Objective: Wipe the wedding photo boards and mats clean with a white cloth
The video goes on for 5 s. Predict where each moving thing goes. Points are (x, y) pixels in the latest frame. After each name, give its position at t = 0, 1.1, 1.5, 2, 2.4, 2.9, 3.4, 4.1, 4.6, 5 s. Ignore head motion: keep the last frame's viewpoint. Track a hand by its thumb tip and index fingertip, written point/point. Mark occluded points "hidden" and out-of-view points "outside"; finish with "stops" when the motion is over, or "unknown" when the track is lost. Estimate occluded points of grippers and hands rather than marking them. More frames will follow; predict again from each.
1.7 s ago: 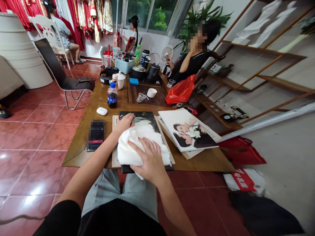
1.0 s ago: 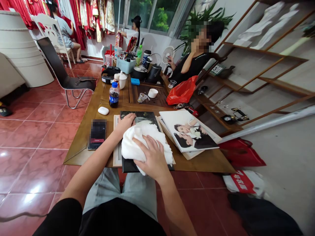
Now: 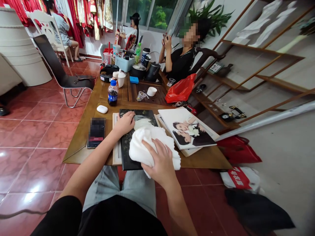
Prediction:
white cloth: (153, 148) (160, 151) (152, 128) (145, 118) (146, 120) (153, 140) (157, 151) (158, 147) stops
left hand: (133, 119)/(137, 115) (133, 119)/(137, 116) (132, 119)/(136, 116) (132, 120)/(135, 117) (131, 120)/(134, 116) (129, 120)/(134, 113) (130, 118)/(131, 114) (129, 117)/(119, 110) (126, 117)/(123, 116) (128, 116)/(123, 109)
right hand: (143, 160)/(142, 142) (150, 162)/(150, 143) (142, 134)/(142, 121) (138, 120)/(138, 109) (141, 129)/(138, 116) (147, 158)/(140, 140) (151, 167)/(146, 150) (151, 163)/(146, 146) (152, 163)/(146, 145) (148, 165)/(145, 148)

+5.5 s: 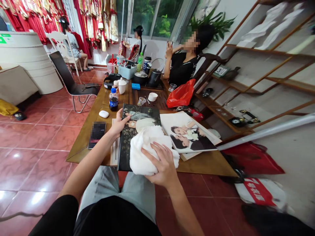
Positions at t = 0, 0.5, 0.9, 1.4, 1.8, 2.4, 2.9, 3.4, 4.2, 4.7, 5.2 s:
white cloth: (153, 150) (139, 152) (136, 157) (136, 155) (137, 153) (140, 152) (150, 152) (149, 152) (150, 144) (152, 132) (157, 146)
dark wedding photo board with white back: (144, 133) (138, 131) (136, 140) (134, 142) (136, 141) stops
left hand: (129, 116)/(124, 108) (146, 114)/(149, 106) (148, 120)/(153, 113) (149, 126)/(156, 120) (148, 127)/(155, 122) (150, 128)/(153, 123) (150, 128)/(151, 126) (148, 126)/(145, 126) (135, 128)/(137, 124) (133, 128)/(136, 124) (129, 125)/(127, 125)
right hand: (142, 168)/(140, 149) (124, 174)/(126, 151) (122, 176)/(123, 154) (122, 173)/(123, 152) (121, 170)/(124, 149) (126, 168)/(128, 149) (137, 167)/(138, 148) (136, 166)/(138, 148) (142, 155)/(139, 138) (143, 140)/(143, 127) (150, 156)/(148, 141)

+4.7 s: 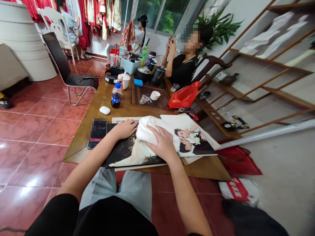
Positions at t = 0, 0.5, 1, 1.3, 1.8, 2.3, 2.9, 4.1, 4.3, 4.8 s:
white cloth: (157, 133) (162, 148) (153, 134) (154, 147) (149, 136) (151, 151) (141, 153) (157, 133) (160, 141) (151, 149)
left hand: (137, 128)/(139, 123) (134, 125)/(131, 124) (131, 125)/(131, 124) stops
right hand: (147, 141)/(148, 127) (153, 159)/(153, 142) (141, 141)/(142, 128) (144, 161)/(141, 144) (138, 145)/(139, 131) (140, 166)/(138, 148) (127, 172)/(127, 151) (148, 140)/(149, 127) (151, 151)/(150, 136) (141, 163)/(138, 146)

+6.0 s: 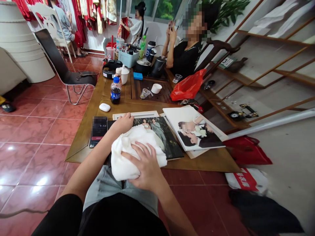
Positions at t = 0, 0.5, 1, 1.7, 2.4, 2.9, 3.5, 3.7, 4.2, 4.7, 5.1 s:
white cloth: (137, 151) (169, 147) (147, 147) (156, 140) (159, 132) (156, 125) (166, 138) (167, 141) (157, 137) (152, 126) (151, 141)
right hand: (127, 176)/(121, 153) (157, 159)/(155, 143) (135, 166)/(132, 147) (144, 153)/(143, 137) (147, 141)/(147, 126) (147, 133)/(146, 120) (156, 148)/(154, 133) (157, 154)/(156, 138) (147, 148)/(145, 132) (141, 135)/(140, 121) (141, 157)/(137, 140)

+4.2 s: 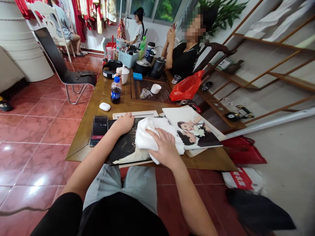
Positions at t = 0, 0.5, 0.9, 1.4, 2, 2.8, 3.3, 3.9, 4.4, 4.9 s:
white cloth: (157, 136) (152, 125) (151, 140) (138, 150) (174, 145) (199, 125) (205, 129) stops
dark wedding photo board with white back: (143, 138) (143, 138) (143, 138) (143, 138) (142, 138) (143, 138) (145, 139) (146, 138) (149, 135) (196, 139)
left hand: (131, 121)/(131, 121) (132, 121)/(133, 120) (132, 121)/(132, 120) (131, 121)/(132, 120) (131, 120)/(131, 120) (131, 120)/(131, 120) (136, 118)/(132, 120) (139, 115)/(133, 117) (148, 110)/(139, 112) (199, 118)/(168, 104)
right hand: (147, 147)/(146, 131) (141, 134)/(141, 120) (142, 156)/(137, 139) (125, 175)/(121, 151) (166, 154)/(163, 140) (190, 134)/(192, 123) (171, 160)/(177, 148) (177, 158)/(181, 148) (187, 159)/(190, 151) (198, 168)/(206, 161)

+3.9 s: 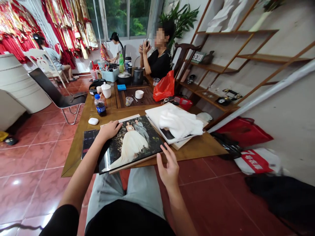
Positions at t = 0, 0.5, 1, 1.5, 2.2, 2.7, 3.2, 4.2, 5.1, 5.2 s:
dark wedding photo board with white back: (131, 142) (131, 139) (157, 135) (140, 157) (125, 144) (123, 159) (128, 148) (131, 145) stops
left hand: (122, 123)/(119, 126) (125, 118)/(120, 121) (139, 120)/(127, 112) (131, 117)/(124, 117) (105, 133)/(111, 125) (112, 134)/(117, 136) (121, 129)/(120, 134) (124, 126)/(124, 131) (122, 125)/(124, 128) (123, 125)/(124, 126)
right hand: (158, 155)/(160, 145) (165, 154)/(168, 146) (172, 159)/(179, 151) (170, 180)/(164, 171) (150, 179)/(156, 164) (141, 176)/(138, 167) (127, 171)/(128, 163) (128, 164)/(131, 172) (134, 169)/(137, 181) (144, 167)/(145, 173)

